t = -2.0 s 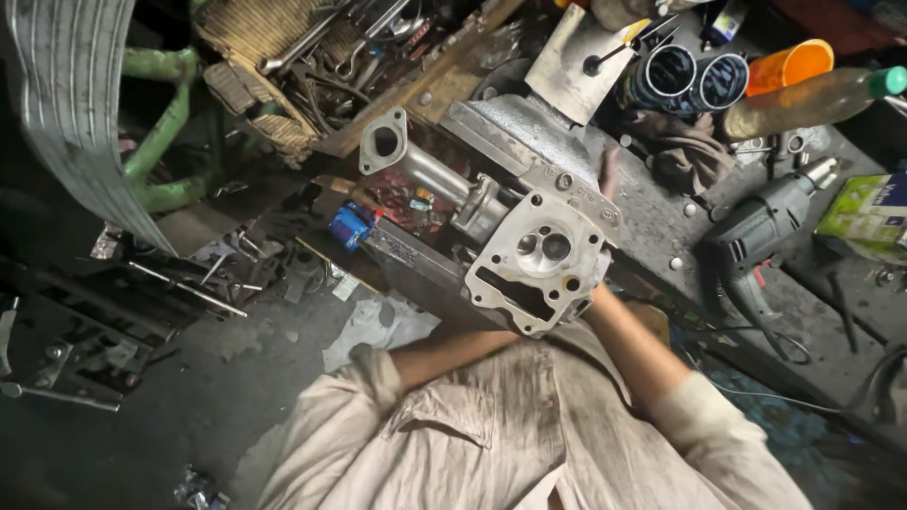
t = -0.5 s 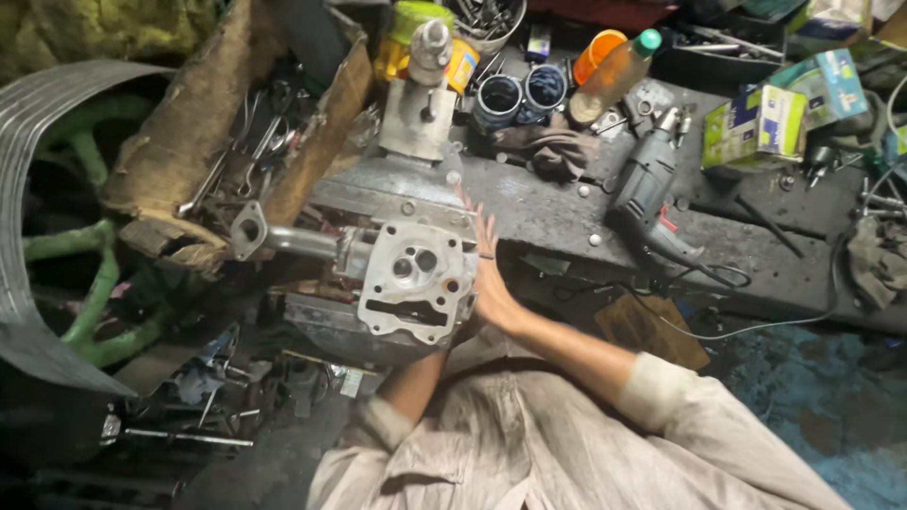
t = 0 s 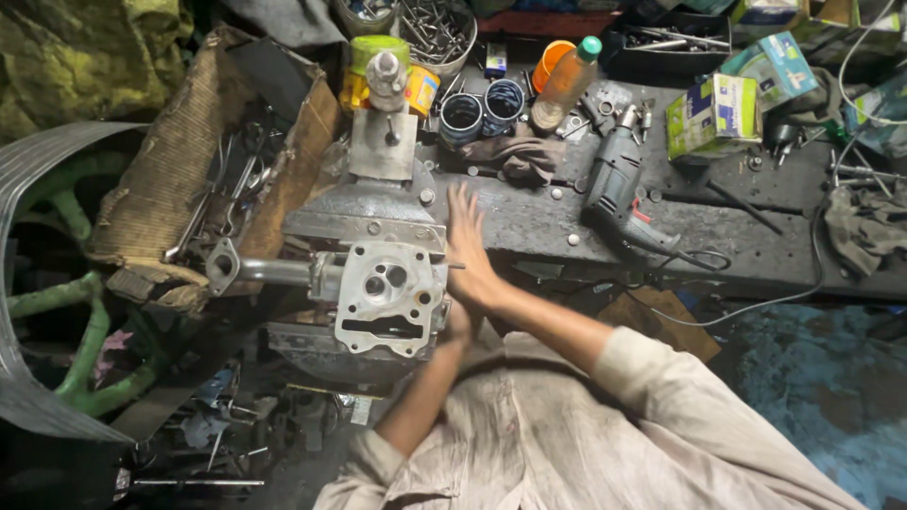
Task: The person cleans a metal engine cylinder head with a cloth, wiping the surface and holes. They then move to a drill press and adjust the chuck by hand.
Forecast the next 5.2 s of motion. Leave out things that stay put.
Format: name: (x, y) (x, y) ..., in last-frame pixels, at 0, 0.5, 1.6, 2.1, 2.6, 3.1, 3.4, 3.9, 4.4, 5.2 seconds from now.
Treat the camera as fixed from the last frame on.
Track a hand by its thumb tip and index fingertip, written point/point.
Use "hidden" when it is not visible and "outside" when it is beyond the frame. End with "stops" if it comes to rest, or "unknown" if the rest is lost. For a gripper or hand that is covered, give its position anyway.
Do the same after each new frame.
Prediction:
steel engine valve: (395, 276) (394, 269) (395, 263) (398, 260) (398, 264) (409, 267) (405, 263) (390, 261) (395, 259) (401, 237)
right hand: (427, 238)/(451, 186) (432, 206)/(459, 165) (454, 265)/(473, 216) (437, 261)/(451, 214) (447, 259)/(452, 215) (462, 260)/(447, 255) (457, 272)/(453, 279) (452, 271)/(451, 283) (457, 267)/(449, 273) (484, 269)/(471, 254)

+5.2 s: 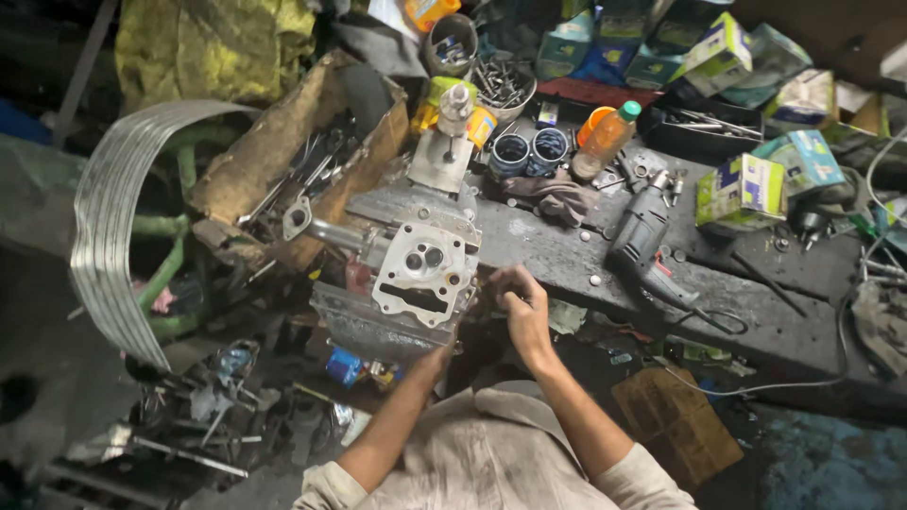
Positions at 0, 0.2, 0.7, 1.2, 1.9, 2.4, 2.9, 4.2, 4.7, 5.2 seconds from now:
steel engine valve: (434, 258) (434, 254) (429, 261) (427, 270) (434, 268) (435, 269) (434, 271) (444, 273) (446, 276) (439, 282)
left hand: (457, 309)/(469, 299) (459, 283)/(471, 271) (479, 276)/(491, 264) (462, 274)/(472, 260) (474, 296)/(481, 281) (473, 294)/(478, 280) (471, 293)/(476, 277) (477, 298)/(478, 282) (475, 298)/(475, 280) (467, 288)/(468, 271)
right hand: (505, 298)/(495, 282) (504, 291)/(496, 278) (478, 262)/(492, 233) (468, 261)/(485, 228) (476, 238)/(496, 207) (478, 238)/(500, 209) (477, 246)/(494, 216) (468, 243)/(491, 207) (457, 257)/(490, 216) (462, 268)/(482, 232)

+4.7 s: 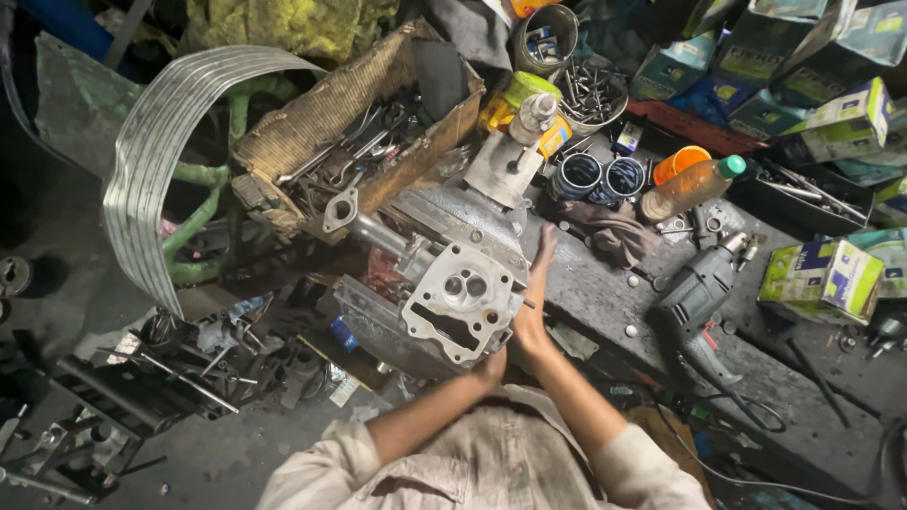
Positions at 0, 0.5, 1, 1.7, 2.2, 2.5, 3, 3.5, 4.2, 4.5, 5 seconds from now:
left hand: (500, 314)/(504, 295) (494, 303)/(500, 283) (480, 293)/(486, 273) (494, 310)/(495, 287) (498, 312)/(500, 288) unknown
right hand: (494, 274)/(539, 237) (496, 285)/(526, 250) (488, 297)/(526, 262) (495, 266)/(539, 231) (495, 270)/(535, 231) (489, 280)/(519, 247) (494, 274)/(519, 243) (495, 264)/(533, 229) (486, 296)/(493, 267) (497, 263)/(533, 227) (504, 265)/(531, 236)

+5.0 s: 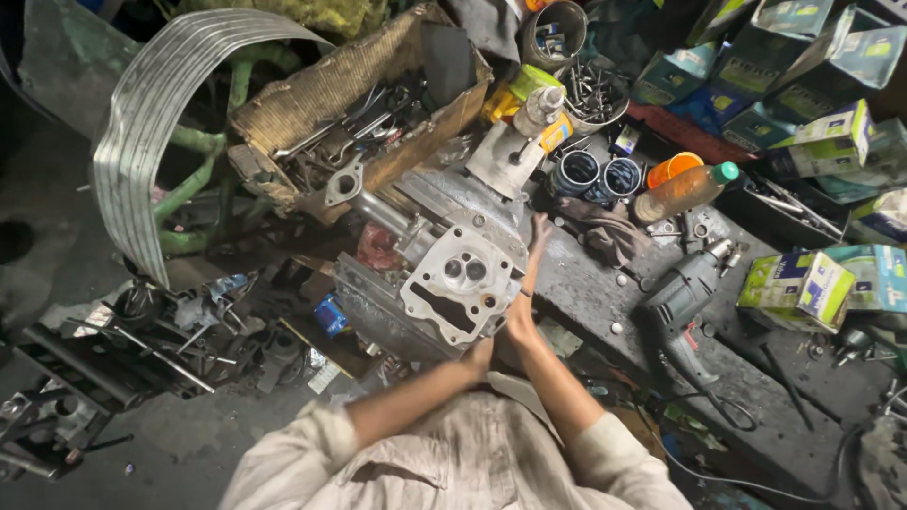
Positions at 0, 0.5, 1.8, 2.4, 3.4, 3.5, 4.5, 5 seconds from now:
steel engine valve: (475, 269) (475, 268) (471, 265) (470, 267) (447, 270) (446, 271) (456, 278) (463, 277)
right hand: (497, 258)/(525, 231) (489, 271)/(520, 241) (505, 243)/(536, 214) (499, 271)/(525, 244) (481, 292)/(506, 256) (468, 293)/(497, 257) (485, 265)/(512, 233) (478, 262)/(525, 227)

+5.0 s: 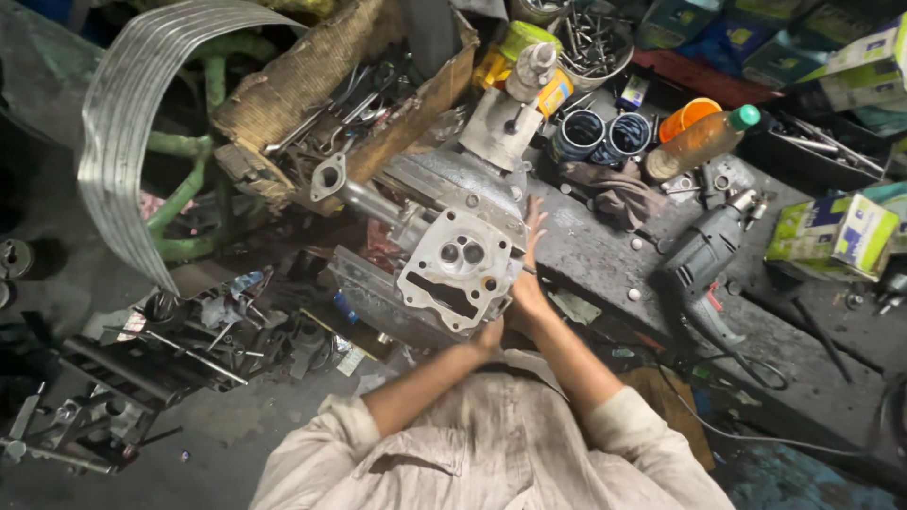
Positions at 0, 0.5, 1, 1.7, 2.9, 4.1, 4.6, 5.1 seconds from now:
steel engine valve: (472, 254) (472, 248) (460, 252) (471, 247) (464, 234) (441, 229) (305, 252) (419, 393)
pinkish-gray cloth rag: (614, 191) (614, 191) (614, 191) (614, 191) (614, 191) (614, 191) (614, 191) (715, 181)
left hand: (505, 292)/(503, 270) (508, 296)/(505, 273) (502, 292)/(500, 269) (485, 318)/(484, 308) (494, 403)/(507, 385) (447, 260)/(462, 226) (306, 289)/(344, 273) (400, 397)/(431, 357)
right hand: (485, 238)/(531, 197) (498, 223)/(537, 187) (514, 209)/(555, 185) (504, 265)/(506, 233) (541, 252)/(539, 232) (521, 263)/(492, 239) (543, 248)/(546, 230) (745, 191)/(737, 185)

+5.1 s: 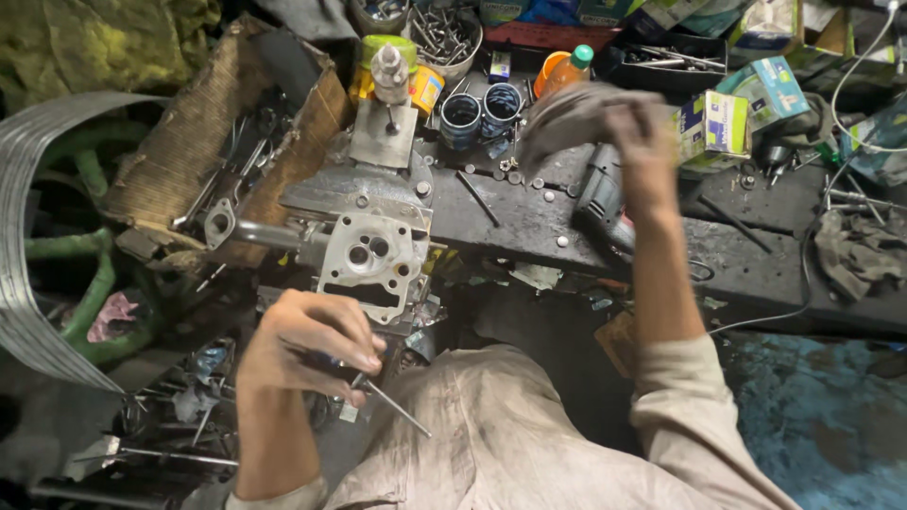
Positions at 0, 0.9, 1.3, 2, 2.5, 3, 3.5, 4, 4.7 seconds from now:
steel engine valve: (390, 402) (526, 358) (534, 327) (517, 319) (498, 332) (496, 308) (490, 321) (512, 303) (511, 334)
pinkish-gray cloth rag: (581, 120) (513, 337) (534, 341) (559, 313) (523, 343) (511, 363) (509, 329) (509, 327) (463, 375)
left hand: (353, 405)/(366, 356) (489, 380)/(490, 354) (507, 365)/(496, 340) (519, 372)/(503, 350) (497, 377)/(486, 357) (495, 351)/(490, 340) (497, 362)/(488, 345) (503, 354)/(497, 340) (507, 373)/(478, 337)
right hand: (609, 120)/(604, 118) (505, 368)/(521, 313) (508, 351)/(513, 332) (583, 285)/(529, 283) (505, 344)/(497, 328) (511, 360)/(488, 332) (515, 321)/(498, 306) (510, 335)/(485, 321) (499, 333)/(470, 338)

